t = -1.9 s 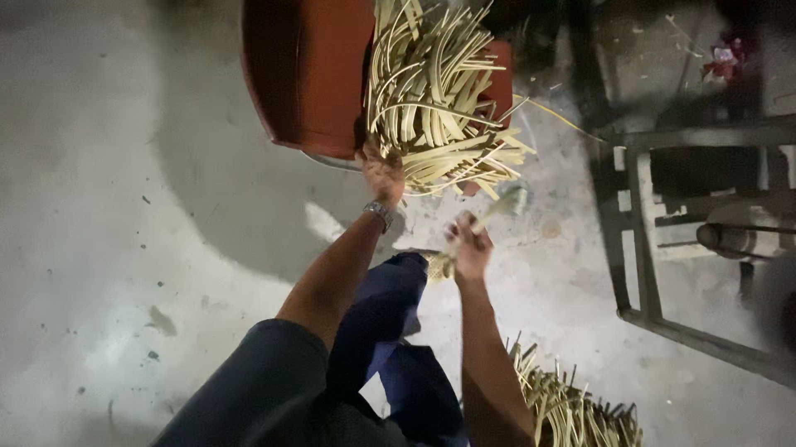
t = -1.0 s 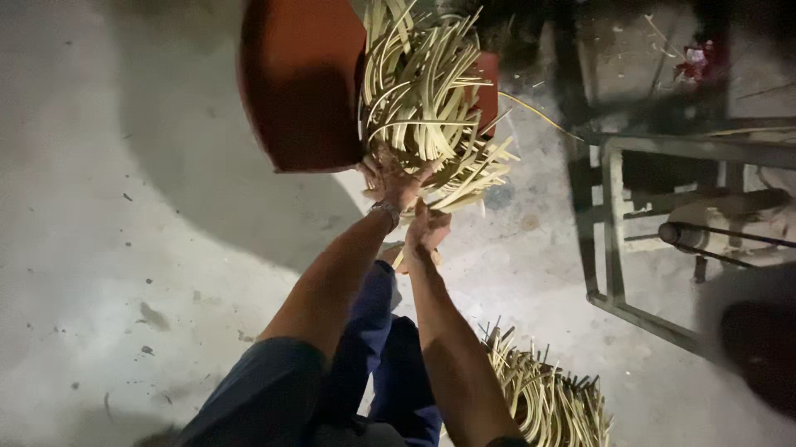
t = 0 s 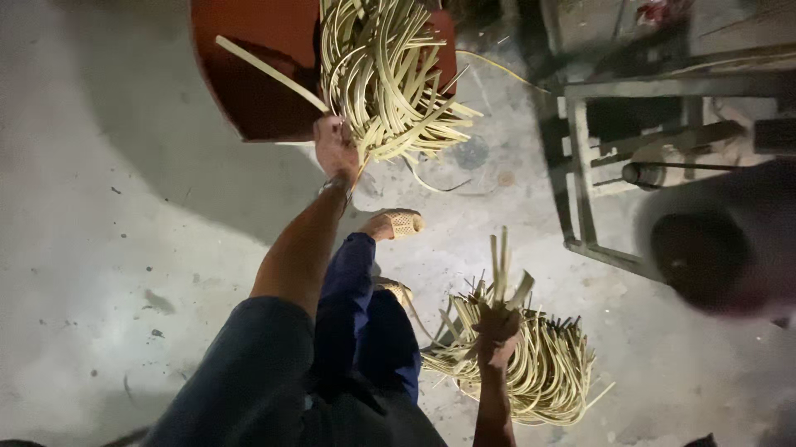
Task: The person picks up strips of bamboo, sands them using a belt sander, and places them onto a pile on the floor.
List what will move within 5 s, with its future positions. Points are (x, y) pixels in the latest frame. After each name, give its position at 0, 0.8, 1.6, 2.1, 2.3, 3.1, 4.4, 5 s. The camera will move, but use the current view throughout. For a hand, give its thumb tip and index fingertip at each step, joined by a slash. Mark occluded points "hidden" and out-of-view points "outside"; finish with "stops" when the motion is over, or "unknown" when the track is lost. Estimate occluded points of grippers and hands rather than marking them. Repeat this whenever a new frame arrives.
bunch of curved bamboo strips: (500, 292) outside outside outside outside outside outside outside
left hand: (344, 120)/(339, 117) outside outside outside outside outside outside outside
right hand: (489, 303)/(494, 305) outside outside outside outside outside outside outside

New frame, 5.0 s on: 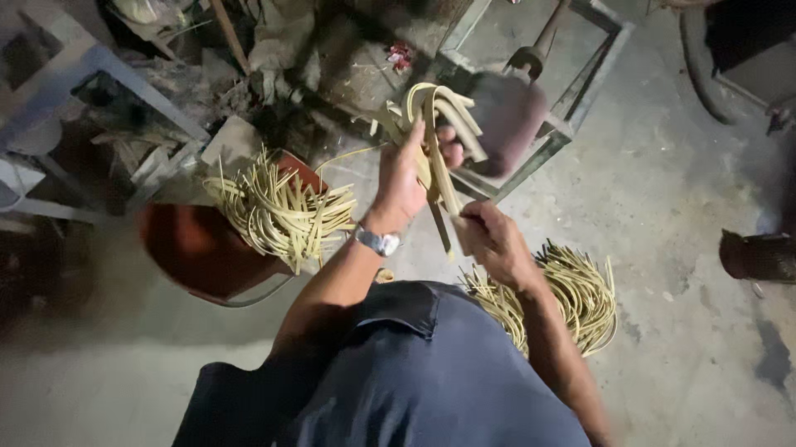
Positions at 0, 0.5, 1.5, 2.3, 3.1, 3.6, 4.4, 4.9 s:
bunch of curved bamboo strips: (435, 155) (438, 164) (480, 45) (509, 60) (512, 60) (510, 62) (490, 49) (486, 118)
left hand: (416, 121)/(438, 121) (430, 110)/(435, 114) (462, 99)/(463, 98) (408, 283)/(397, 277) (389, 276)/(399, 280) (415, 279)/(403, 280) (385, 263)/(387, 267) (495, 153)/(502, 61)
right hand: (457, 220)/(459, 222) (440, 241)/(487, 162) (502, 93)/(501, 113) (528, 79)/(536, 93) (531, 82)/(543, 98) (528, 82)/(537, 101) (514, 81)/(515, 98) (530, 127)/(506, 125)

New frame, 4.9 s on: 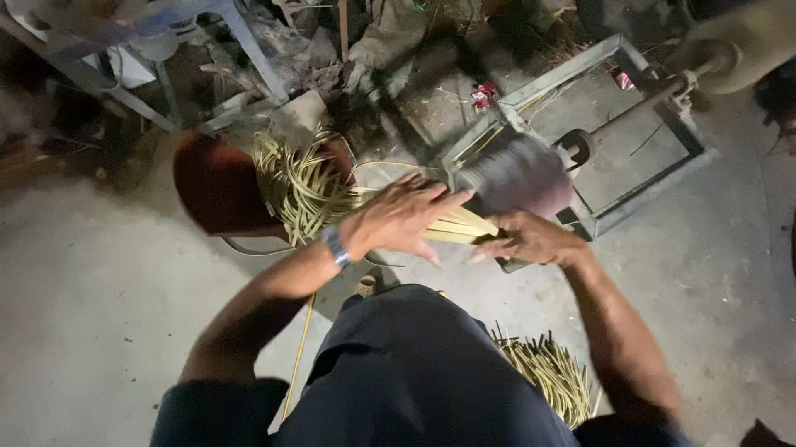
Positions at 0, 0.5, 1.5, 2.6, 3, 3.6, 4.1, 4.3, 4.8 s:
bunch of curved bamboo strips: (448, 223) (387, 152) (434, 176) (497, 181) (509, 173) (495, 178) (489, 174) (497, 172) (518, 170)
left hand: (437, 262)/(463, 184) (412, 135)/(413, 134) (400, 105)/(419, 112) (332, 306)/(330, 295) (325, 295)/(332, 295) (332, 297)/(335, 291) (316, 307)/(323, 305) (317, 306)/(323, 304) (340, 315)/(336, 298)
right hand: (482, 250)/(470, 236) (450, 217)/(465, 169) (424, 229)/(422, 215) (500, 189)/(505, 199) (512, 190)/(515, 180) (495, 193)/(499, 201) (487, 186)/(494, 183) (494, 182)/(502, 184) (523, 188)/(515, 202)

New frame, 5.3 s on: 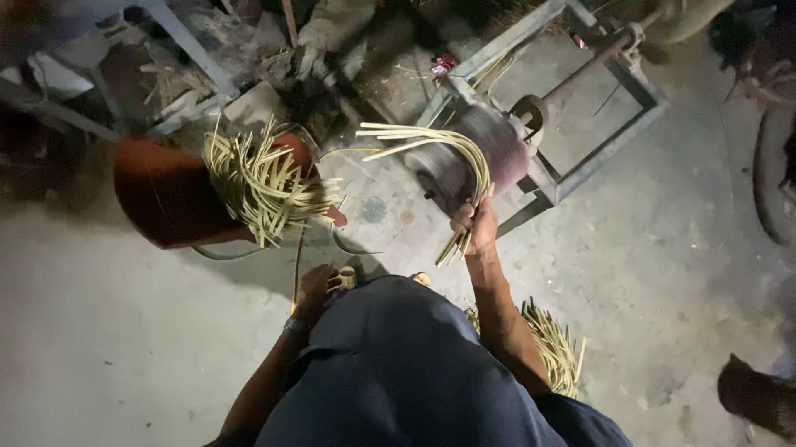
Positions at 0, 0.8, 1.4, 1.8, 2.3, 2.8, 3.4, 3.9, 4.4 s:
bunch of curved bamboo strips: (470, 154) (499, 167) (564, 196) (486, 133) (462, 147) (471, 150) (469, 169) (462, 189) (467, 206)
left hand: (342, 282)/(339, 267) (327, 260)/(330, 261) (400, 232)/(400, 222) (389, 216)/(387, 199) (377, 233)/(370, 222) (497, 205)/(489, 167) (506, 199)/(515, 183) (515, 220)/(513, 208) (519, 254)/(498, 233)
right hand: (491, 195)/(474, 202) (520, 217)/(503, 225) (571, 260)/(549, 262) (510, 179)/(539, 172) (513, 157)/(518, 152) (518, 173)/(523, 161) (537, 185)/(534, 181) (536, 230)/(552, 220) (543, 244)/(542, 227)

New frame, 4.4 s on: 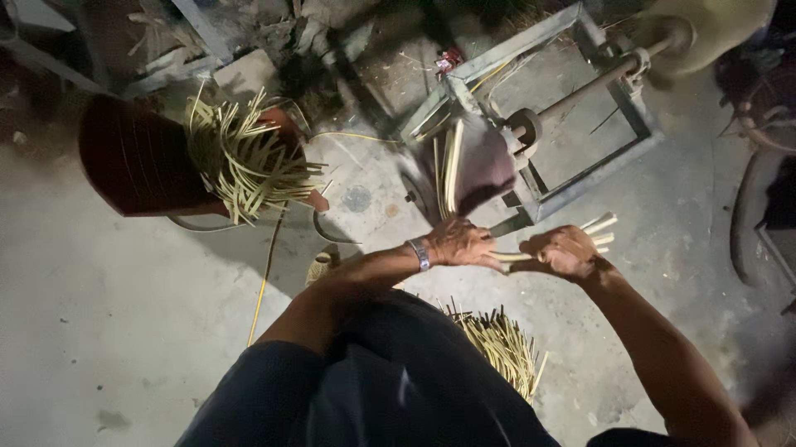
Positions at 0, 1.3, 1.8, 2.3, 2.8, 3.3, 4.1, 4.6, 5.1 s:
bunch of curved bamboo strips: (450, 217) (462, 127) (445, 151) (438, 156) (416, 156) (433, 227) (447, 157) (469, 186) (485, 238)
left hand: (496, 275)/(478, 249) (468, 158)/(456, 126) (483, 241)/(476, 186) (474, 245)/(468, 192) (456, 235)/(447, 184) (428, 266)/(420, 208) (364, 244)/(367, 209) (343, 258)/(350, 228) (331, 263)/(341, 237)
right hand: (521, 269)/(523, 251) (492, 195)/(498, 186) (472, 211)/(488, 199) (463, 220)/(487, 209) (456, 207)/(450, 198) (443, 250)/(438, 237) (459, 203)/(443, 218) (466, 244)/(446, 256) (464, 302)/(440, 307)

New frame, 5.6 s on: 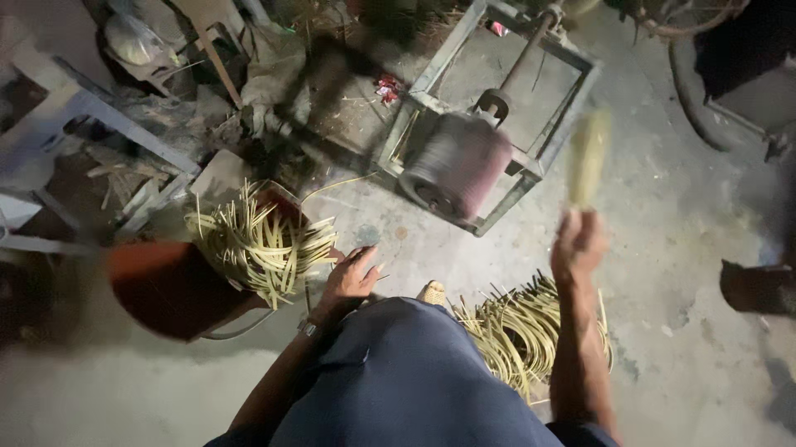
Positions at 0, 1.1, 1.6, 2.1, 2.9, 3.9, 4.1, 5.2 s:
bunch of curved bamboo strips: (587, 161) (404, 186) (443, 141) (462, 168) (474, 257) (469, 395) (463, 377) hidden
left hand: (376, 267)/(374, 244) (409, 268)/(401, 249) (390, 277)/(384, 257) (378, 275)/(375, 249) (463, 273)/(466, 270) (402, 362)/(398, 366) (360, 325)/(360, 324) (355, 289)/(356, 275)
right hand: (570, 216)/(569, 216) (446, 212)/(454, 208) (486, 159)/(477, 184) (494, 205)/(486, 227) (521, 305)/(552, 285) (470, 424)/(475, 423) (464, 404)/(469, 404) (453, 305)/(465, 297)

